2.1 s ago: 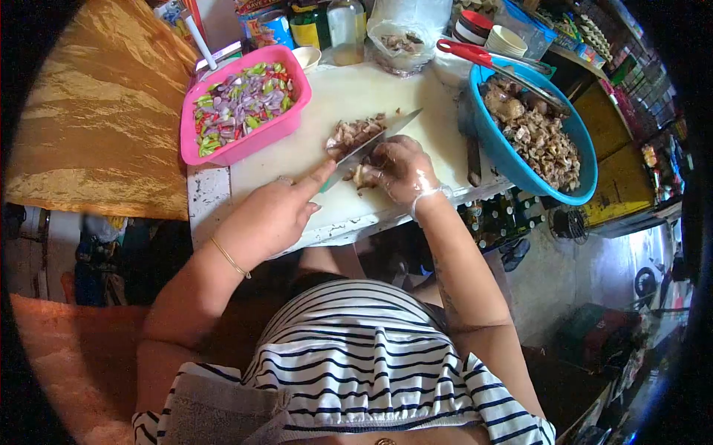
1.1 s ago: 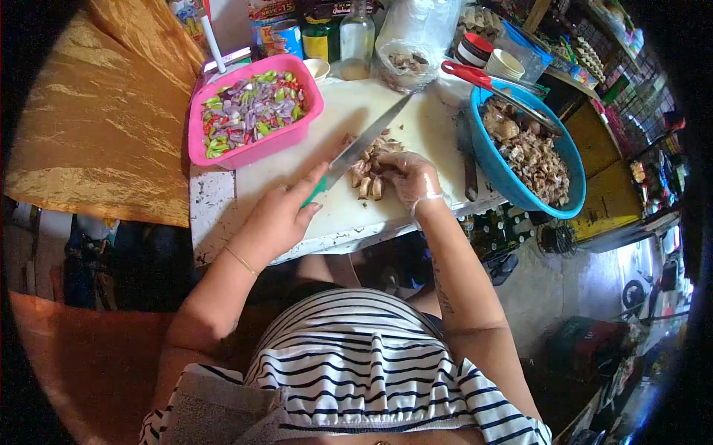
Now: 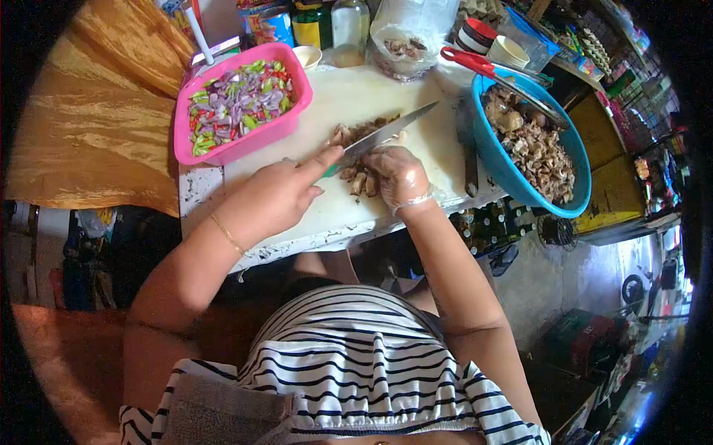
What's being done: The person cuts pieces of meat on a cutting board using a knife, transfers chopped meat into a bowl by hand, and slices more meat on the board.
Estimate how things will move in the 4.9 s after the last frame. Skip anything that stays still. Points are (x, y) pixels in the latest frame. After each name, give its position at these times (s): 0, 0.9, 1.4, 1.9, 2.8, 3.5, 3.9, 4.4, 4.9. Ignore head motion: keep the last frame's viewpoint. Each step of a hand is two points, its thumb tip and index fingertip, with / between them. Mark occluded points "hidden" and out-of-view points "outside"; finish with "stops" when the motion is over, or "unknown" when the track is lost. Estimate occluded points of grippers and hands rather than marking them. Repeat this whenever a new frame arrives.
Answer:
green-handled knife: (365, 145) (368, 143) (371, 156) (370, 160) (339, 136) (335, 141) (363, 154) (375, 140) (365, 159)
pile of chopped meat: (363, 154) (367, 162) (358, 149) (359, 147) (363, 148) (364, 146) (354, 142) (355, 134) (358, 137)
left hand: (316, 191)/(338, 148) (333, 190)/(349, 143) (331, 198)/(351, 157) (333, 198)/(354, 159) (312, 194)/(313, 145) (312, 199)/(312, 150) (321, 210)/(338, 163) (347, 172)/(359, 138) (323, 205)/(343, 163)
right hand: (368, 168)/(359, 168) (381, 184)/(390, 162) (375, 180)/(378, 164) (378, 178)/(380, 169) (368, 180)/(371, 154) (388, 159)/(400, 159) (365, 172)/(371, 162) (377, 181)/(373, 175) (376, 177)/(378, 170)

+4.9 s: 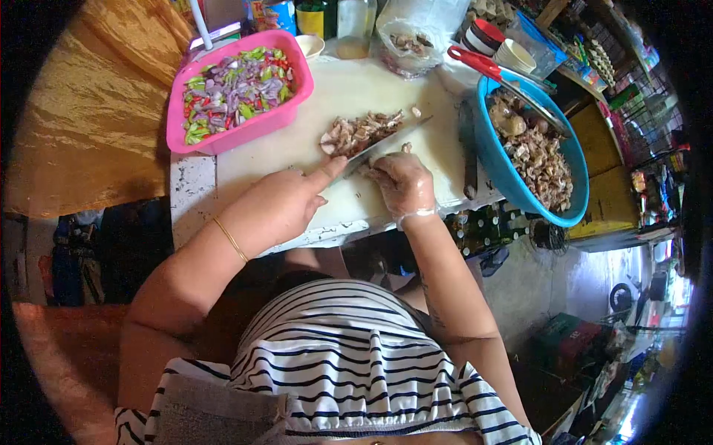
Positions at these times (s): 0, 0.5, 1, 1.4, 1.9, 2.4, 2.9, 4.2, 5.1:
green-handled knife: (365, 156) (378, 146) (380, 145) (375, 145) (385, 131) (367, 163) (356, 131) (383, 153) (375, 157)
left hand: (319, 202)/(343, 159) (330, 193)/(354, 147) (337, 189)/(359, 149) (327, 193)/(351, 147) (350, 169)/(368, 130) (329, 204)/(350, 160) (329, 178)/(337, 130) (347, 199)/(365, 155) (329, 202)/(350, 158)
right hand: (375, 174)/(377, 167) (375, 182)/(373, 176) (372, 177)/(371, 168) (374, 177)/(372, 169) (381, 178)/(373, 174) (384, 176)/(380, 174) (418, 138)/(421, 128) (365, 186)/(366, 177) (372, 188)/(370, 172)

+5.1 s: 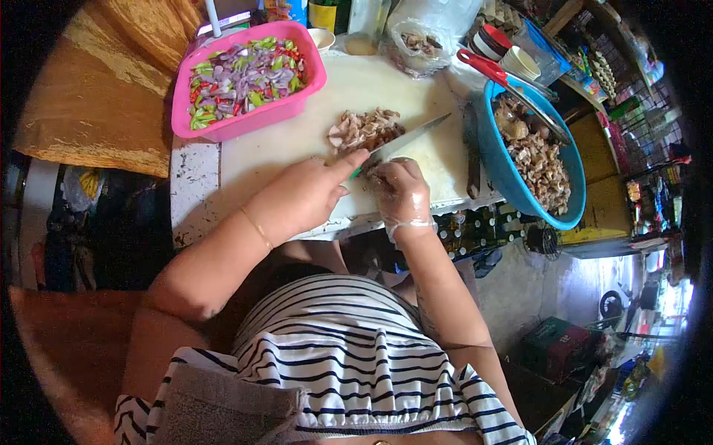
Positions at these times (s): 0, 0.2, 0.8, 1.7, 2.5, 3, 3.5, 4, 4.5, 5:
green-handled knife: (385, 151) (359, 135) (351, 156) (335, 102) (299, 122) (348, 138) (466, 107) (505, 93) (315, 117) (319, 117)
pile of chopped meat: (365, 131) (372, 146) (376, 143) (367, 136) (360, 141) (378, 125) (547, 94) (570, 179) (567, 170) (567, 170)
left hand: (337, 194)/(361, 151) (320, 186)/(340, 137) (310, 210)/(329, 158) (308, 166)/(316, 109) (284, 173)/(286, 126) (338, 200)/(324, 157) (445, 158)/(457, 97) (477, 146)/(476, 94) (300, 194)/(288, 145) (303, 195)/(292, 144)
right hand: (379, 182)/(379, 167) (383, 170)/(385, 143) (378, 175)/(379, 158) (378, 174)/(377, 156) (359, 128)/(387, 105) (349, 120)/(356, 115) (488, 63)/(498, 59) (535, 162)/(536, 143) (555, 145)/(556, 149) (515, 116)/(514, 114)

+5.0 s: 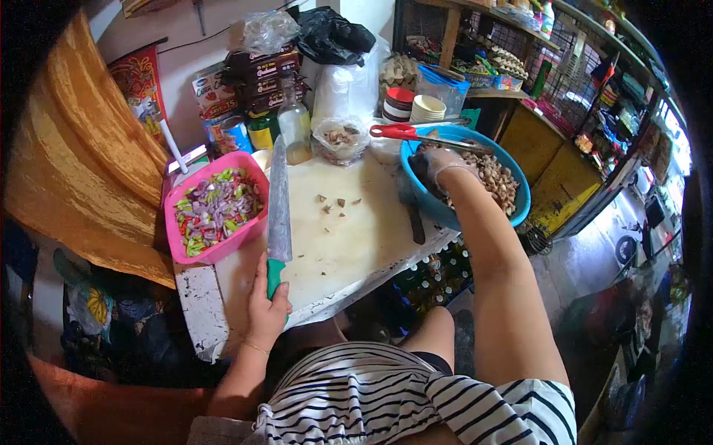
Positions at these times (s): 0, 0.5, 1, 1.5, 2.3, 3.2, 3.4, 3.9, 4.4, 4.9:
curved chunk of cooked meat: (426, 161) (430, 157) (334, 157) (317, 198) stops
small chunk of cooked meat: hidden hidden hidden hidden (422, 166) (354, 116) (320, 157) (324, 180) stops
dark brown chunk of cooked meat: hidden hidden hidden hidden hidden hidden hidden hidden (431, 153) (456, 149)
right hand: (429, 161)/(431, 158) (432, 157)/(432, 153) (339, 169)/(342, 162) (425, 163)/(432, 161) (419, 171)/(427, 175) (366, 129)/(368, 117) (331, 157)/(336, 156) (415, 147)/(420, 145) (441, 154)/(436, 142) (454, 145)/(457, 136)

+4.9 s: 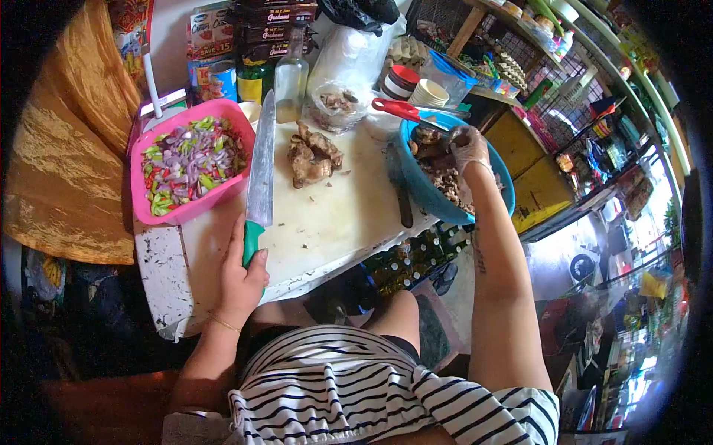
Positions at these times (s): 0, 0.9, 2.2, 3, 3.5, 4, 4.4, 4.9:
dark brown chunk of cooked meat: (455, 140) (467, 154) (317, 121) (290, 173) stops
right hand: (456, 136)/(461, 128) (475, 151)/(467, 146) (303, 126)/(321, 107) (335, 158)/(330, 153) (433, 149)/(440, 142) (450, 197)/(450, 178) (452, 196)/(437, 169) (452, 167)/(446, 154)

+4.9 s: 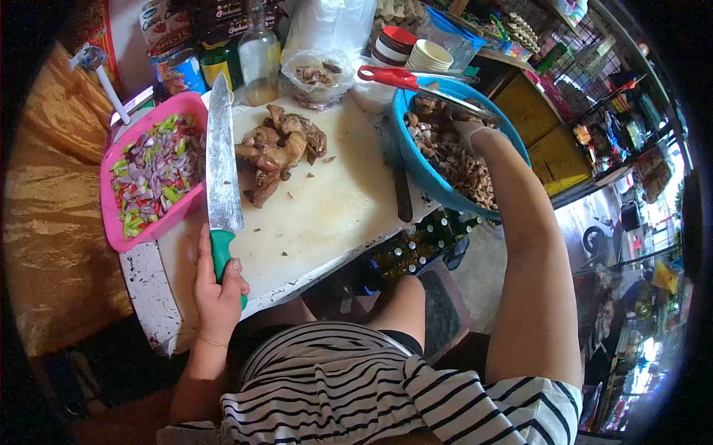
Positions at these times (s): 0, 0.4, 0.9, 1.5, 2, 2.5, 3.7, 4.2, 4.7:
green-handled knife: (223, 189) (222, 192) (219, 194) (219, 195) (220, 197) (224, 197) (304, 203) (300, 209) (297, 208)
long chunk of cooked meat: (459, 115) (465, 126) (461, 110) (319, 155) (325, 177) (322, 177) (327, 196) (324, 205) (324, 205)
left hand: (234, 264)/(208, 225) (234, 264)/(206, 225) (234, 264)/(207, 225) (234, 263)/(205, 224) (235, 264)/(206, 223) (238, 263)/(209, 222) (291, 267)/(284, 220) stops
right hand: (460, 140)/(453, 125) (460, 130)/(458, 120) (464, 99)/(463, 81) (319, 138)/(325, 134) (390, 149)/(394, 141) (352, 172)/(343, 164) (350, 199)/(356, 189) (368, 196)/(385, 185) (376, 197)/(386, 179)

